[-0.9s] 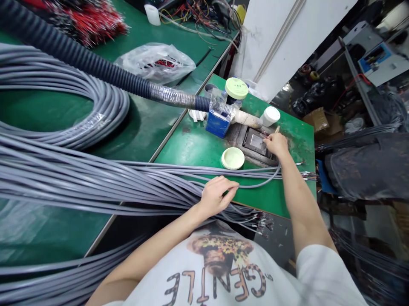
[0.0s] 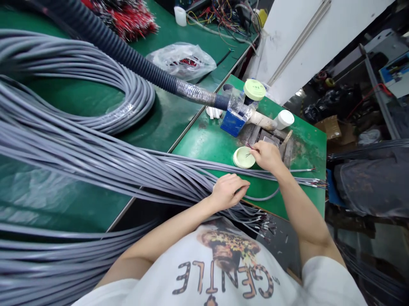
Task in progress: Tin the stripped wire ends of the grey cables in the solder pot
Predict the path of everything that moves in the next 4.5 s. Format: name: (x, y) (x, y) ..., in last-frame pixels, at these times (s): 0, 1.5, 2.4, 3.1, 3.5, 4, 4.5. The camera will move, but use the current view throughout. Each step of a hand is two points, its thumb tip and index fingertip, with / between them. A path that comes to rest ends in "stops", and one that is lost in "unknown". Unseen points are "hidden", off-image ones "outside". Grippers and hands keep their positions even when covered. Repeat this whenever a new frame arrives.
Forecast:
grey cable with stripped wire ends: (267, 198) (278, 192) (263, 193) (276, 188) (279, 222) (279, 220) (270, 187)
left hand: (247, 188)/(249, 187) (247, 187)/(250, 186) (264, 169)/(271, 180) (275, 191)/(277, 192) (279, 206)/(281, 210) (278, 211)/(279, 216) (270, 194)/(270, 194)
right hand: (251, 150)/(253, 154) (278, 142)/(280, 149) (268, 200)/(261, 199) (266, 185)/(264, 178) (304, 166)/(297, 175) (276, 185)/(278, 196) (265, 187)/(267, 187)

